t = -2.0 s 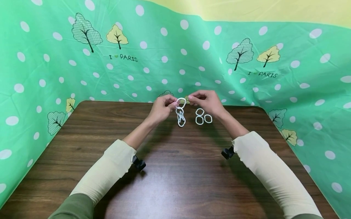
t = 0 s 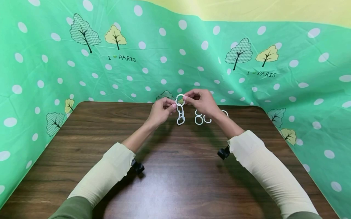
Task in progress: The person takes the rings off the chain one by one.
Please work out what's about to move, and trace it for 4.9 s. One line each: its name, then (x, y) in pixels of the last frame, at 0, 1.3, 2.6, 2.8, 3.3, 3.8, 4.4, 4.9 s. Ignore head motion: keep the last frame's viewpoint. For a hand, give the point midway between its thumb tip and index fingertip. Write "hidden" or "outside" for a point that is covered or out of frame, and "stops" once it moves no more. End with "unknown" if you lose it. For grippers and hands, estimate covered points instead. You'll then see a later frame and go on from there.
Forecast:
white plastic ring: (180, 100) (181, 99) (179, 103) (179, 103) (180, 102) (181, 103) (184, 103) (191, 106)
left hand: (181, 105) (187, 110) (182, 108) (182, 109) (183, 109) (184, 110) (183, 109) (182, 107)
right hand: (188, 97) (188, 96) (187, 100) (187, 100) (188, 99) (189, 99) (192, 99) (199, 102)

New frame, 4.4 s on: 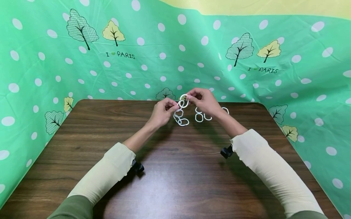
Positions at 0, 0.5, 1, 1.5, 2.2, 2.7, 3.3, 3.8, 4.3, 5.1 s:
white plastic ring: (184, 101) (191, 103) (200, 108) (207, 112) (216, 118) (219, 120) stops
right hand: (192, 97) (200, 99) (209, 104) (215, 108) (225, 114) (228, 118) (225, 114) (215, 110) (206, 105) (194, 102)

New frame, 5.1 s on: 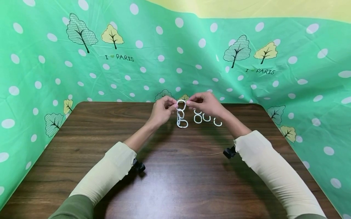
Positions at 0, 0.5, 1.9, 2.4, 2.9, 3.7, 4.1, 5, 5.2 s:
left hand: (182, 105) (183, 105) (188, 113) (184, 110) (183, 108) (182, 109) stops

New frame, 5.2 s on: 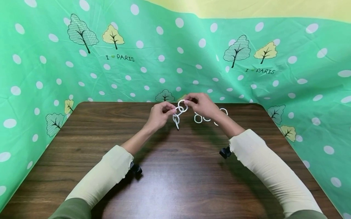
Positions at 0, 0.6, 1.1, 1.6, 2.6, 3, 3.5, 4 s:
white plastic ring: (183, 106) (188, 103) (189, 113) (189, 118) stops
right hand: (189, 102) (196, 100) (197, 111) (197, 116) (195, 110) (192, 103) (188, 100) (185, 104)

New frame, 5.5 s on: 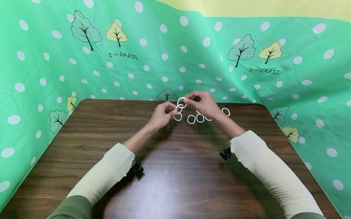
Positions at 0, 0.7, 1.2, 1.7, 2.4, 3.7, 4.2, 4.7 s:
white plastic ring: (182, 102) (181, 103) (180, 105) (180, 103) (186, 98) (192, 111) stops
right hand: (189, 100) (189, 101) (189, 103) (188, 101) (195, 95) (200, 106) (190, 101) (191, 104)

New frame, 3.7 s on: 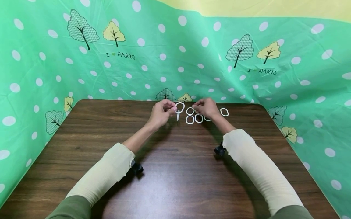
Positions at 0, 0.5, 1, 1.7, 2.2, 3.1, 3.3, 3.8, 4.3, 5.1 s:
white plastic ring: (180, 108) (180, 108) (182, 108) (181, 105) (183, 105) (179, 107) (179, 107) (179, 106) (178, 107) (181, 116)
white plastic ring: (178, 116) (179, 116) (181, 117) (181, 112) (179, 111) (180, 113) (180, 114) (180, 113) (178, 114) (170, 117)
left hand: (181, 108) (182, 108) (184, 108) (188, 116) (186, 113) (183, 112) (182, 113) (182, 113) (181, 114) (173, 116)
right hand: (199, 106) (189, 101) (189, 105) (189, 100) (189, 102) (186, 104) (186, 104) (186, 103) (185, 103) (188, 113)

